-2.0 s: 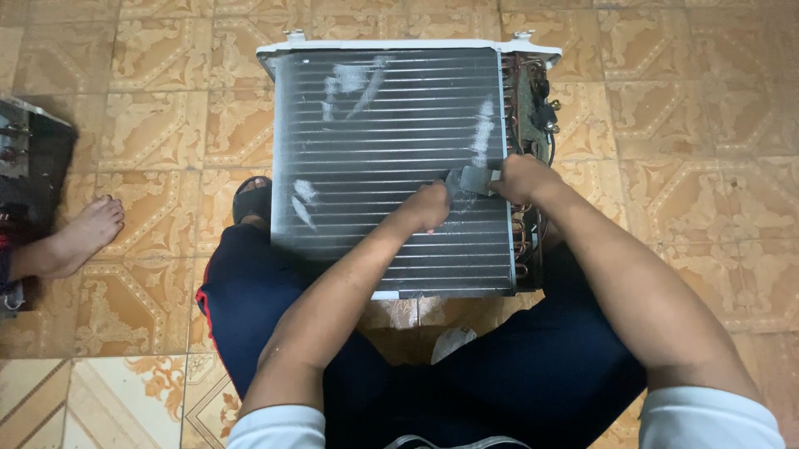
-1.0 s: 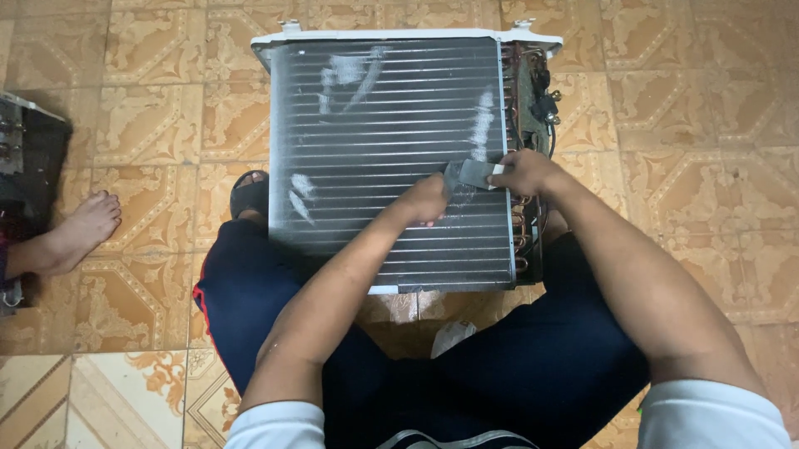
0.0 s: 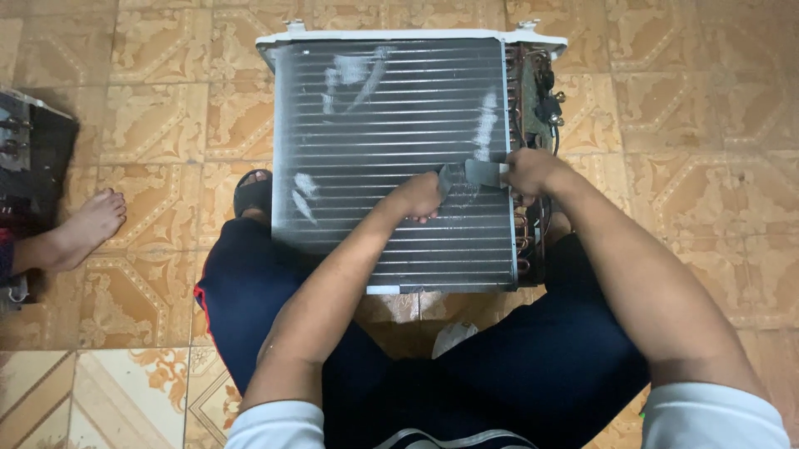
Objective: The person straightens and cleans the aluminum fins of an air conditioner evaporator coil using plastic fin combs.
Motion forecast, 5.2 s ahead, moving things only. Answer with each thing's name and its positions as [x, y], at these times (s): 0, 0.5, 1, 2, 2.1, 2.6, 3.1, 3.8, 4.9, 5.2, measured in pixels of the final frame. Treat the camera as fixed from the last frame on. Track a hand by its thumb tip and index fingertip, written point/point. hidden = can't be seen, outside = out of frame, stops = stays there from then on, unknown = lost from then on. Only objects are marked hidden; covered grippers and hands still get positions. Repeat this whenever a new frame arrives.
wide gray fin comb with pale band: [486, 173] [480, 175] [477, 175] [476, 177] [477, 178] [475, 178] [473, 177] [473, 178] [504, 169] [503, 169]
left hand: [437, 198]/[436, 215] [441, 199]/[440, 216] [440, 199]/[440, 212] [442, 202]/[441, 215] [441, 201]/[443, 210] [441, 201]/[442, 212] [443, 201]/[443, 214] [444, 204]/[444, 220] [435, 200]/[436, 205] [444, 201]/[441, 199]
right hand: [508, 182]/[508, 171] [497, 175]/[502, 172] [493, 174]/[499, 171] [496, 175]/[499, 176] [493, 173]/[497, 172] [491, 174]/[496, 174] [493, 174]/[497, 178] [489, 173]/[496, 176] [528, 187]/[533, 180] [524, 181]/[532, 181]

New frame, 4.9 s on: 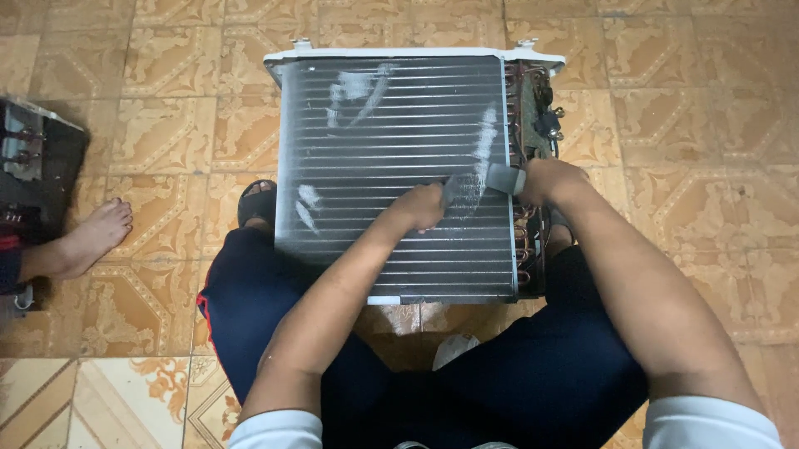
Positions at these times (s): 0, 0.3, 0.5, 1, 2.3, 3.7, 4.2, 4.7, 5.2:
wide gray fin comb with pale band: [506, 180] [504, 180] [505, 179] [499, 179] [481, 180] [484, 175] [475, 182] [479, 166] [475, 187]
small gray fin comb: [449, 191] [453, 194] [454, 194] [454, 189] [452, 183] [439, 178] [445, 184] stops
left hand: [438, 210]/[438, 215] [446, 211]/[443, 208] [445, 213]/[445, 205] [447, 207]/[444, 198] [447, 205]/[443, 194] [432, 198]/[434, 206] [438, 204]/[436, 202] [439, 203]/[437, 196] [436, 207]/[436, 205]
right hand: [529, 197]/[534, 191] [525, 191]/[533, 191] [529, 188]/[534, 191] [522, 196]/[524, 188] [498, 195]/[501, 186] [500, 196]/[505, 186] [493, 195]/[495, 193] [492, 190]/[495, 181] [493, 207]/[498, 200]

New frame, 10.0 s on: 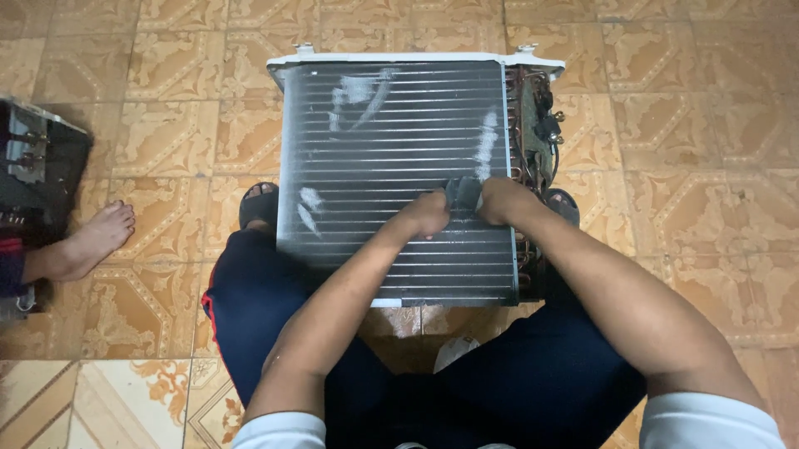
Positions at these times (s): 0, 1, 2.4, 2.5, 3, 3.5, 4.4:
wide gray fin comb with pale band: [471, 193] [492, 167] [483, 189] stops
small gray fin comb: [451, 192] [440, 175] [457, 192] stops
left hand: [444, 213]/[442, 210] [441, 190]/[441, 188] [449, 211]/[446, 199] stops
right hand: [488, 207]/[489, 210] [504, 191]/[509, 176] [497, 191]/[499, 186] [498, 193]/[500, 184] [500, 188]/[498, 186] [498, 191]/[498, 188] [498, 201]/[502, 209]

